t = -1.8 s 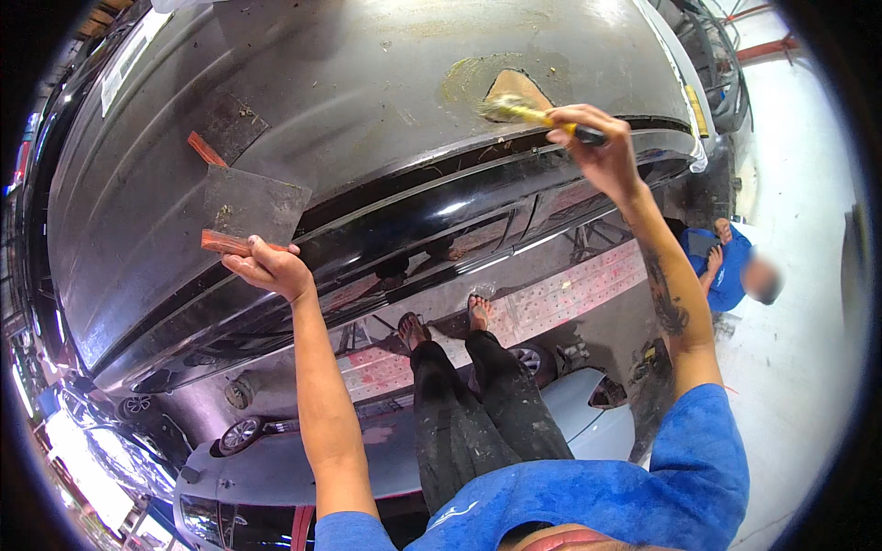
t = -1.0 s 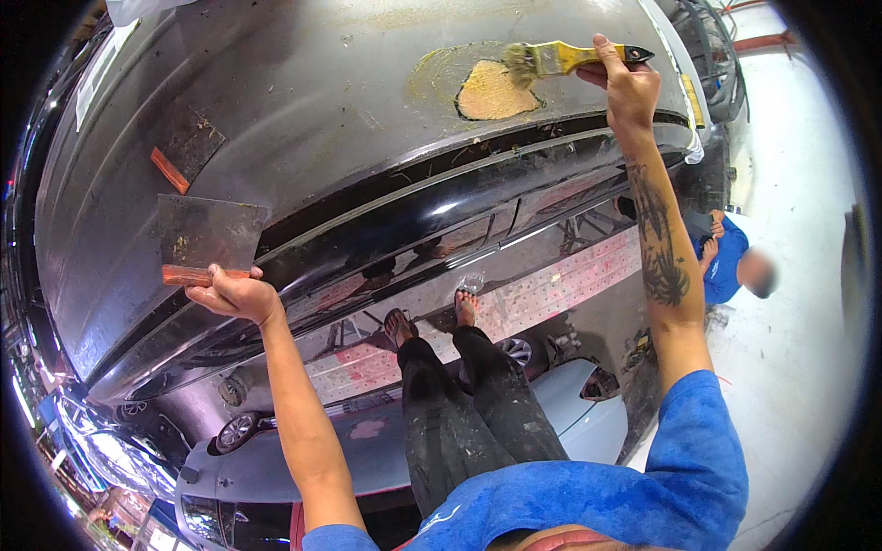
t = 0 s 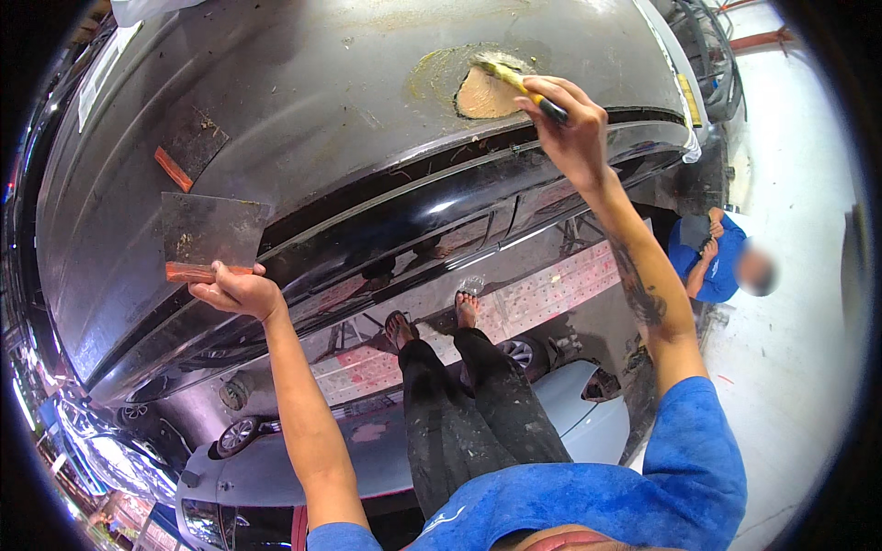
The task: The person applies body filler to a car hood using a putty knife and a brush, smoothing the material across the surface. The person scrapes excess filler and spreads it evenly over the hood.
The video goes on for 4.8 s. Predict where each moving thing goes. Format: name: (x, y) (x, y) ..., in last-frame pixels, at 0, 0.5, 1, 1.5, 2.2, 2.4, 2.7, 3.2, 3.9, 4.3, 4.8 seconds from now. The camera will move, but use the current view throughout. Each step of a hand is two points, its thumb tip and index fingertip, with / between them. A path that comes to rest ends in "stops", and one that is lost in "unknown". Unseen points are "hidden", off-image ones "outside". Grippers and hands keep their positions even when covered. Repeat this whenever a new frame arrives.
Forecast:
yellow paintbrush with black handle tip: (521, 84) (564, 67) (562, 82) (546, 86) (520, 76) (521, 75) (524, 67) (523, 85) (535, 94) (534, 104) (567, 100)
wide putty knife with orange handle: (214, 238) (212, 238) (211, 240) (227, 227) (237, 200) (240, 197) (242, 194) (228, 206) (207, 225) (198, 232) (195, 236)
left hand: (213, 263)/(192, 264) (213, 262)/(196, 264) (212, 261)/(193, 263) (227, 253)/(199, 255) (243, 227)/(231, 226) (246, 223)/(233, 223) (247, 220)/(234, 219) (239, 228)/(229, 225) (204, 247)/(206, 245) (199, 251)/(199, 247) (196, 256)/(197, 251)
right hand: (516, 104)/(522, 86) (578, 80)/(574, 67) (583, 60)/(578, 62) (559, 95)/(558, 80) (539, 83)/(538, 65) (538, 80)/(538, 66) (544, 71)/(542, 59) (548, 81)/(550, 69) (533, 109)/(531, 98) (533, 120)/(532, 109) (566, 116)/(564, 108)

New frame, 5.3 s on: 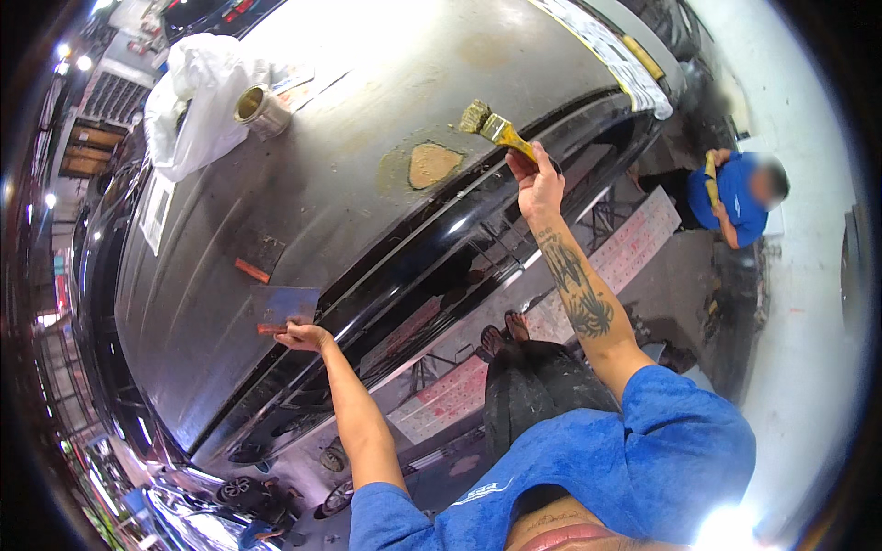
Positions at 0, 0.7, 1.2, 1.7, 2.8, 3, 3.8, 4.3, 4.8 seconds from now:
yellow paintbrush with black handle tip: (513, 139) (465, 131) (411, 125) (306, 181) (243, 106) stops
wide putty knife with orange handle: (285, 309) (297, 297) (299, 293) (304, 292) (294, 303) (291, 305) (387, 192) (379, 164) (380, 143)
left hand: (287, 323)/(284, 322) (299, 312)/(291, 313) (303, 311)/(299, 311) (309, 312)/(301, 312) (297, 324)/(285, 325) (293, 319)/(288, 315) (380, 178)/(366, 179) (374, 165)/(361, 166) (376, 147)/(362, 149)
right hand: (536, 146)/(531, 145) (493, 124)/(489, 130) (420, 117)/(424, 112) (324, 181)/(320, 169) (321, 227)/(321, 207) (429, 273)/(427, 259) (585, 287)/(582, 287) (587, 281)/(584, 281) (581, 274)/(576, 274)

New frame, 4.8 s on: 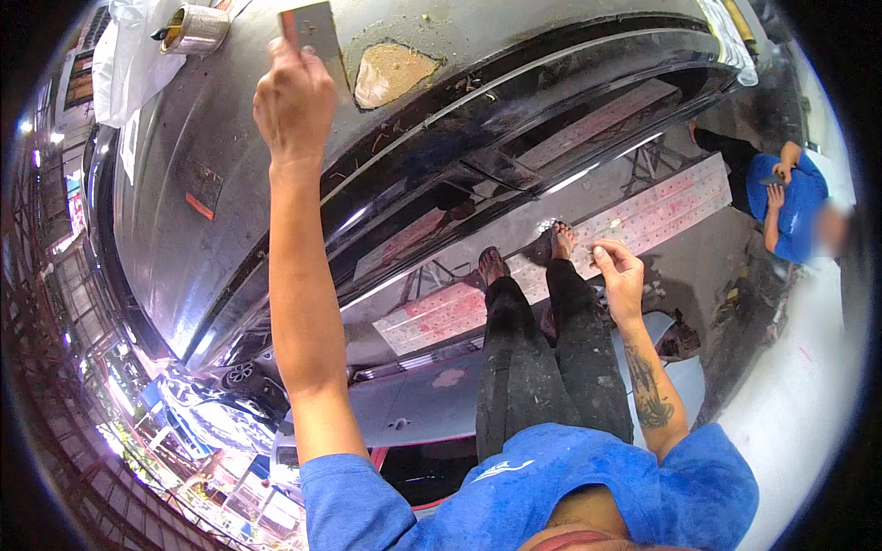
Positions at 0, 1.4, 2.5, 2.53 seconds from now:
yellow paintbrush with black handle tip: (165, 32) hidden outside (431, 1)
wide putty knife with orange handle: (314, 47) (306, 156) (314, 139) (316, 138)
left hand: (305, 54)/(291, 58) (302, 179)/(298, 181) (296, 161)/(305, 163) (298, 159)/(306, 162)
right hand: (598, 251)/(592, 247) (177, 5)/outside outside outside

